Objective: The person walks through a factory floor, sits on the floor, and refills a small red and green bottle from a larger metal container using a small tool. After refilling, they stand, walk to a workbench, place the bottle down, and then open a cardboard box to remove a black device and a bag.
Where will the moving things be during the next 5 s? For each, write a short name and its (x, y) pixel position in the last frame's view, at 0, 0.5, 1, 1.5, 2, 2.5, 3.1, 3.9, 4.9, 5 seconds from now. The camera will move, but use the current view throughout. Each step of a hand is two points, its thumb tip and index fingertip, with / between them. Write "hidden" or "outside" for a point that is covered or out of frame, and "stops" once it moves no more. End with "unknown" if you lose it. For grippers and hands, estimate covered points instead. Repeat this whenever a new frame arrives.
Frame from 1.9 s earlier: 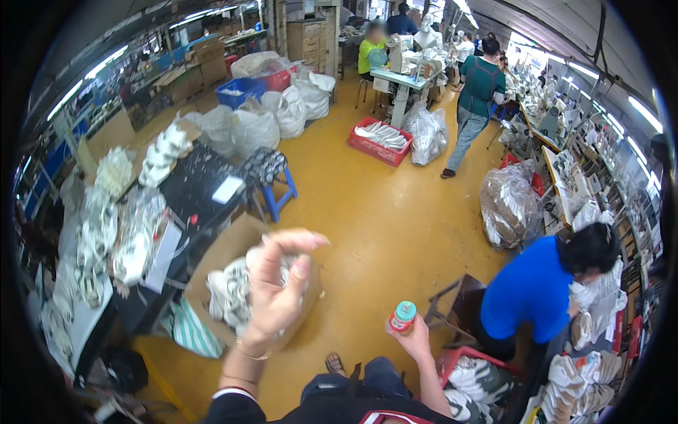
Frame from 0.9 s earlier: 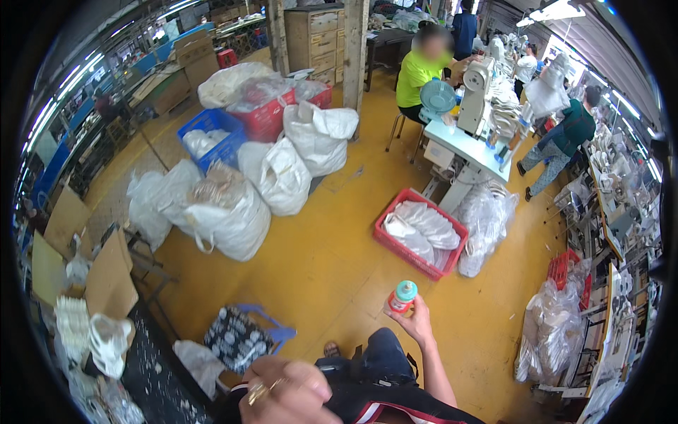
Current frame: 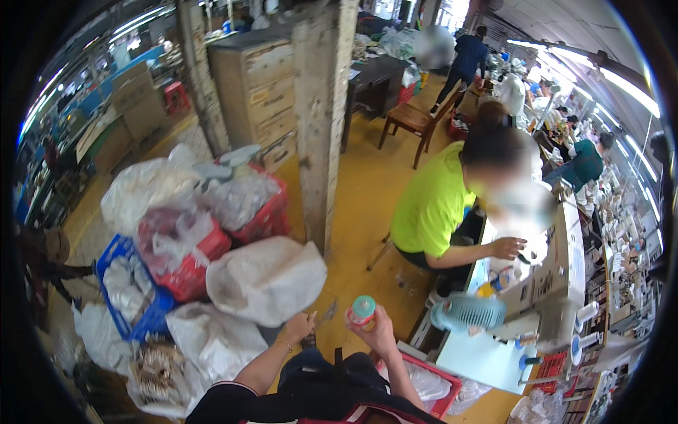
small plastic bottle with red label: (361, 315) (401, 191) (429, 152) (458, 145) (492, 131) (490, 103) (474, 81) (467, 70) (444, 64) (442, 68)
green nozzle cap: (363, 306) (407, 188) (437, 154) (468, 148) (499, 133) (496, 102) (477, 81) (469, 69) (444, 63) (442, 68)
left hand: (316, 315)/(312, 325) (364, 231)/(360, 226) (393, 182)/(384, 181) (424, 152)/(414, 151) (469, 146)/(466, 146) (478, 128)/(474, 130) (445, 105)/(443, 107) (456, 69)/(454, 71) (445, 63)/(442, 63) (443, 67)/(440, 68)
right hand: (351, 325)/(364, 306) (392, 194)/(405, 187) (422, 150)/(432, 153) (452, 143)/(462, 147) (486, 129)/(493, 132) (487, 102)/(491, 103) (473, 81)/(474, 82) (465, 69)/(467, 70) (446, 63)/(445, 64) (441, 65)/(439, 66)

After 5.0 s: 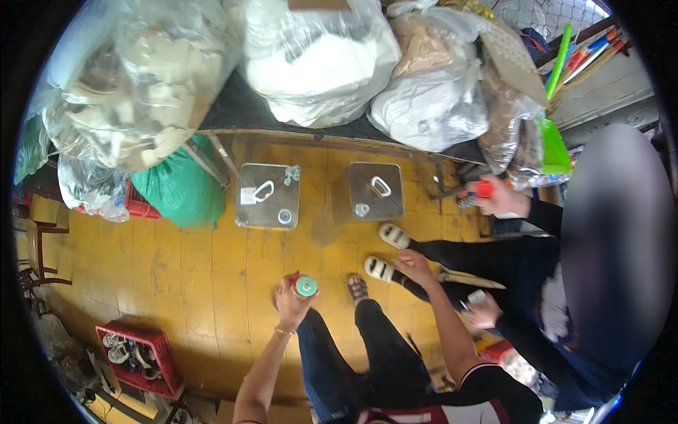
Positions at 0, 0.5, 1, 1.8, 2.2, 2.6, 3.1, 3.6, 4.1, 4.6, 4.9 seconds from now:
small plastic bottle with red label: (302, 285) (360, 242) (352, 225) (329, 226) (333, 243) (340, 233) (344, 237) (342, 253) (332, 260) (325, 268) (331, 270)
green nozzle cap: (306, 286) (351, 232) (334, 221) (316, 208) (323, 237) (340, 221) (347, 229) (343, 248) (335, 258) (324, 263) (331, 263)
large silver metal can with white handle: (374, 193) (374, 193) (359, 188) (373, 201) (370, 204) (372, 205) (374, 204) (371, 218) (368, 233) (371, 223) (368, 212)
left hand: (317, 290)/(297, 276) (362, 246)/(351, 226) (352, 228)/(344, 216) (329, 221)/(325, 212) (338, 248)/(328, 234) (347, 235)/(342, 224) (348, 242)/(350, 229) (346, 257)/(347, 245) (339, 264)/(335, 256) (332, 269)/(320, 262) (339, 271)/(326, 262)
right hand: (394, 261)/(398, 252) (420, 167)/(409, 164) (400, 157)/(381, 150) (412, 185)/(399, 173) (392, 187)/(395, 174) (375, 177)/(377, 185) (374, 193)/(378, 197) (366, 224)/(373, 223) (367, 239)/(373, 236) (368, 220)/(372, 216) (370, 200)/(371, 195)

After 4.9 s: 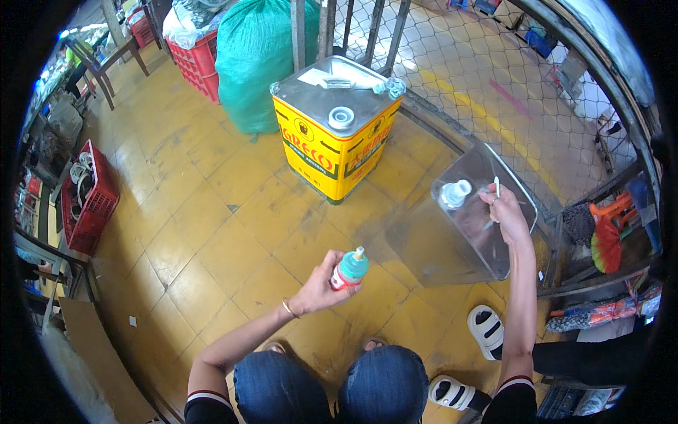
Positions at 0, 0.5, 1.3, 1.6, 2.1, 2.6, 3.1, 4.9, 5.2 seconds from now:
small plastic bottle with red label: (344, 277) (376, 271) (360, 275) (380, 257) (410, 247) (419, 236) (388, 268) (321, 314) (317, 312)
green nozzle cap: (355, 264) (390, 260) (409, 317) (443, 303) (443, 303) (443, 303) (443, 303) hidden hidden
large silver metal can with white handle: (466, 220) (470, 224) (470, 224) (470, 224) (473, 222) (472, 223) (464, 228) (392, 302) (392, 298)
left hand: (358, 289)/(348, 258) (388, 286)/(368, 233) (372, 291)/(361, 261) (391, 277)/(386, 244) (414, 265)/(418, 234) (424, 256)/(425, 226) (390, 286)/(403, 256) (328, 326)/(314, 301) (326, 326)/(312, 300)
right hand: (482, 193)/(486, 190) (382, 285)/(407, 255) (397, 326)/(415, 309) (453, 309)/(466, 306) (482, 206)/(489, 194) (502, 170)/(505, 185) (479, 213)/(488, 219) (405, 297)/(412, 312) (406, 296)/(412, 309)

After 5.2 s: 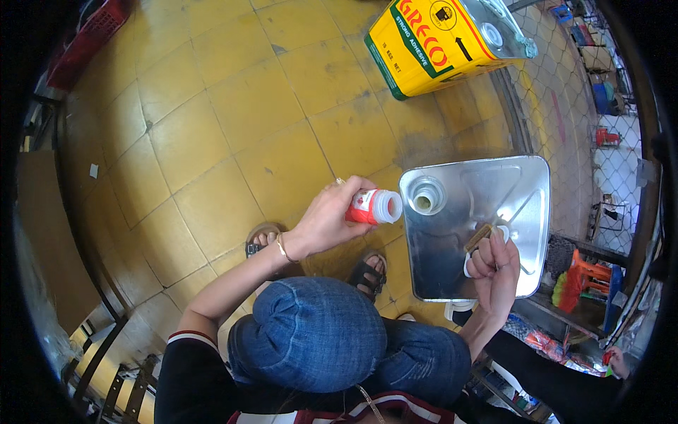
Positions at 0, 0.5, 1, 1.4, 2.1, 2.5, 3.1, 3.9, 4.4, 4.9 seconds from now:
small plastic bottle with red label: (370, 207) (360, 207) (353, 206) (348, 209) (341, 208) (339, 209) (341, 208) (334, 203) (343, 198) (343, 198)
large silver metal can with white handle: (476, 228) (459, 230) (451, 232) (445, 233) (438, 234) (436, 238) (436, 241) (429, 239) (436, 245) (436, 246)
left hand: (371, 226)/(371, 190) (362, 224)/(363, 188) (355, 227)/(358, 189) (351, 227)/(353, 191) (343, 227)/(346, 191) (344, 227)/(345, 191) (341, 225)/(348, 189) (335, 222)/(341, 180) (342, 217)/(348, 182) (343, 218)/(347, 182)
right hand: (496, 234)/(495, 249) (472, 239)/(473, 254) (456, 243)/(462, 261) (444, 244)/(456, 265) (430, 249)/(446, 270) (429, 249)/(444, 270) (429, 252)/(440, 270) (419, 251)/(431, 273) (433, 248)/(439, 267) (435, 251)/(437, 273)

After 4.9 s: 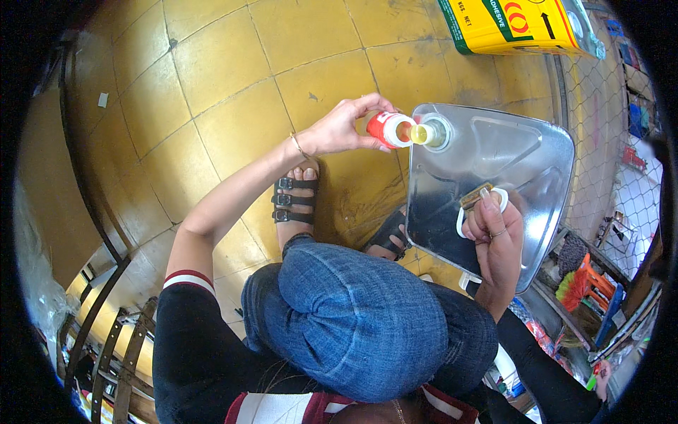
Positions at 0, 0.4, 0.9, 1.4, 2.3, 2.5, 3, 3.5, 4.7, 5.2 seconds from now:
small plastic bottle with red label: (390, 129) (386, 130) (382, 130) (380, 129) (376, 128) (372, 127) (368, 125) stops
large silver metal can with white handle: (488, 191) (491, 194) (503, 191) (504, 197) (504, 194) (501, 195) (504, 197) (502, 193) (501, 183) (501, 183)
left hand: (387, 150)/(395, 114) (382, 151)/(390, 114) (377, 149)/(385, 115) (376, 147)/(380, 115) (372, 147)/(376, 110) (368, 145)/(373, 107) (365, 142)/(371, 103) stops
right hand: (489, 195)/(487, 219) (479, 198)/(484, 224) (474, 196)/(478, 229) (474, 192)/(475, 226) (463, 191)/(463, 217) (460, 189)/(453, 214) (452, 182)/(464, 212) (450, 181)/(463, 211) (443, 180)/(456, 206) (445, 181)/(447, 202)

